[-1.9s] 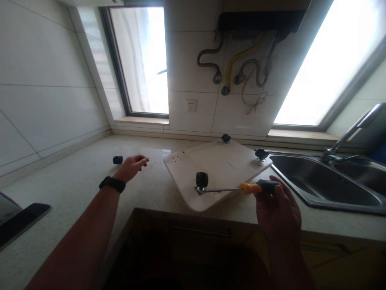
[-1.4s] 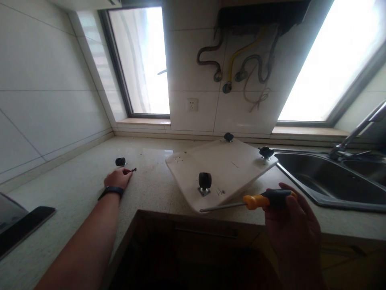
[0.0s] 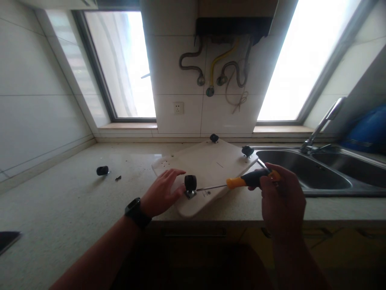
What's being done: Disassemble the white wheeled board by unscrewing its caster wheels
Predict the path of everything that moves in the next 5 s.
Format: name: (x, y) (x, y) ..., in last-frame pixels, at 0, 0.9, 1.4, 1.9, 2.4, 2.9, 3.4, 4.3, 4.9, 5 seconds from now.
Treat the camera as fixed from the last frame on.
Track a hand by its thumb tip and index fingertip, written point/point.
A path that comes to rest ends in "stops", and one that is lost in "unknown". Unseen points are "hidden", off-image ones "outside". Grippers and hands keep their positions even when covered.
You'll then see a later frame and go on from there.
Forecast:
orange and black screwdriver: (236, 183) (205, 169) (203, 166) (201, 166) (199, 166) (198, 164) (193, 162) (197, 156) stops
left hand: (183, 186)/(187, 175) (179, 189)/(185, 179) (180, 188)/(185, 179) (178, 187)/(182, 182) (179, 185)/(182, 179) (191, 186)/(197, 170) (199, 180)/(205, 179) (207, 179)/(197, 178) (201, 180)/(204, 179) (200, 181)/(201, 179)
right hand: (261, 177)/(267, 166) (206, 156)/(205, 143) (190, 153)/(212, 145) (192, 144)/(213, 143) (190, 154)/(195, 143) (198, 149)/(201, 138) (199, 152)/(196, 137) (200, 149)/(202, 134) stops

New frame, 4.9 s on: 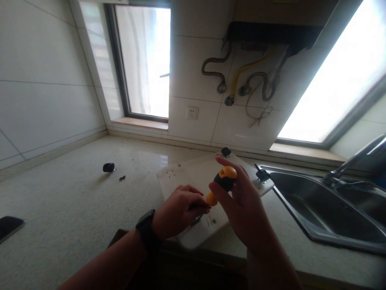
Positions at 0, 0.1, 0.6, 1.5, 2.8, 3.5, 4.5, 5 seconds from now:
orange and black screwdriver: (213, 195) (212, 194) (211, 191) (209, 192) (210, 189) (214, 194) (215, 199) (238, 209)
left hand: (209, 212)/(212, 210) (208, 211)/(209, 209) (208, 210)/(200, 209) (210, 212)/(203, 211) (210, 210)/(203, 208) (208, 214)/(211, 211) (213, 216)/(206, 210) (212, 213)/(211, 211)
right hand: (214, 183)/(218, 161) (214, 184)/(220, 160) (208, 186)/(215, 162) (208, 188)/(216, 164) (207, 189)/(214, 164) (222, 194)/(226, 161) (225, 195)/(234, 169) (253, 207)/(279, 182)

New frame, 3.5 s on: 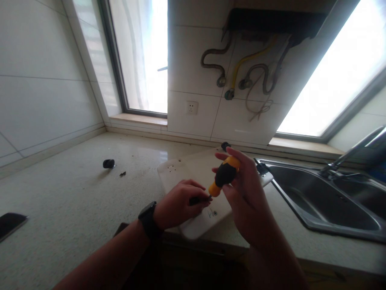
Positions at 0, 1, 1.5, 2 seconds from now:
orange and black screwdriver: (217, 186) (217, 190) (240, 199) (265, 200)
left hand: (209, 206)/(212, 203) (214, 208)/(208, 202) (213, 205)/(212, 203) (208, 212)/(206, 219)
right hand: (224, 185)/(228, 153) (228, 187)/(237, 161) (256, 197)/(282, 172) (296, 194)/(305, 184)

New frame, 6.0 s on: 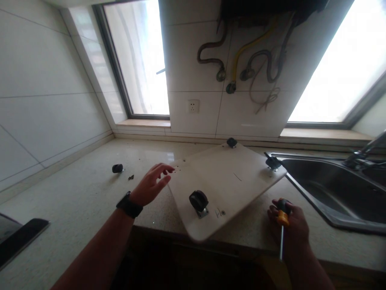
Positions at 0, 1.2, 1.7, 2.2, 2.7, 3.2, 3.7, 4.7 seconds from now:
orange and black screwdriver: hidden (276, 227) (274, 224) (274, 223) (272, 223) (271, 222) (270, 223) (263, 221)
black caster wheel: (199, 202) (188, 197) (117, 170) (108, 174) (114, 172) (121, 171) (121, 171) (117, 184)
left hand: (169, 176)/(173, 172) (185, 204)/(192, 186) (120, 174)/(116, 164) (113, 177)/(106, 169) (112, 176)/(116, 165) (119, 170)/(124, 163) (125, 170)/(125, 164) (159, 168)/(163, 153)

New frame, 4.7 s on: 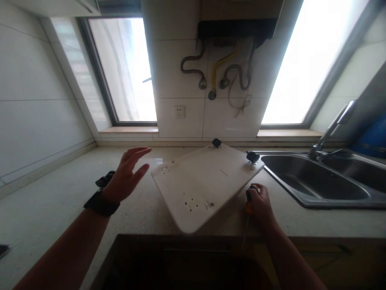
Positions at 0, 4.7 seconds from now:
orange and black screwdriver: (249, 209) outside
white board: (204, 181) (199, 197)
left hand: (148, 165)/(151, 151) (162, 207)/(166, 196)
right hand: (248, 188)/(252, 185) (228, 274)/(222, 264)

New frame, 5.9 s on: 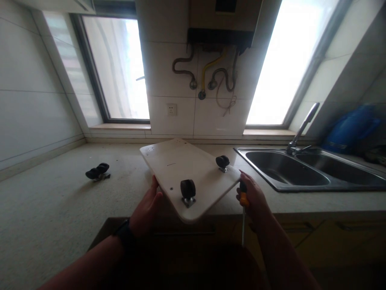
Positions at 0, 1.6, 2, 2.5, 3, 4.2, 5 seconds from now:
orange and black screwdriver: (244, 201) (262, 221) (199, 148) (167, 155) (163, 155) stops
white board: (187, 173) (195, 169) stops
left hand: (161, 192)/(157, 174) (167, 176)/(167, 165) (161, 146)/(170, 143) (172, 168)/(180, 168) (172, 171)/(176, 170) (173, 171)/(172, 170) (173, 174)/(178, 172)
right hand: (240, 176)/(239, 172) (254, 185)/(252, 180) (205, 123)/(208, 113) (163, 140)/(165, 126) (157, 140)/(156, 130) (155, 137)/(150, 128) (152, 140)/(155, 131)

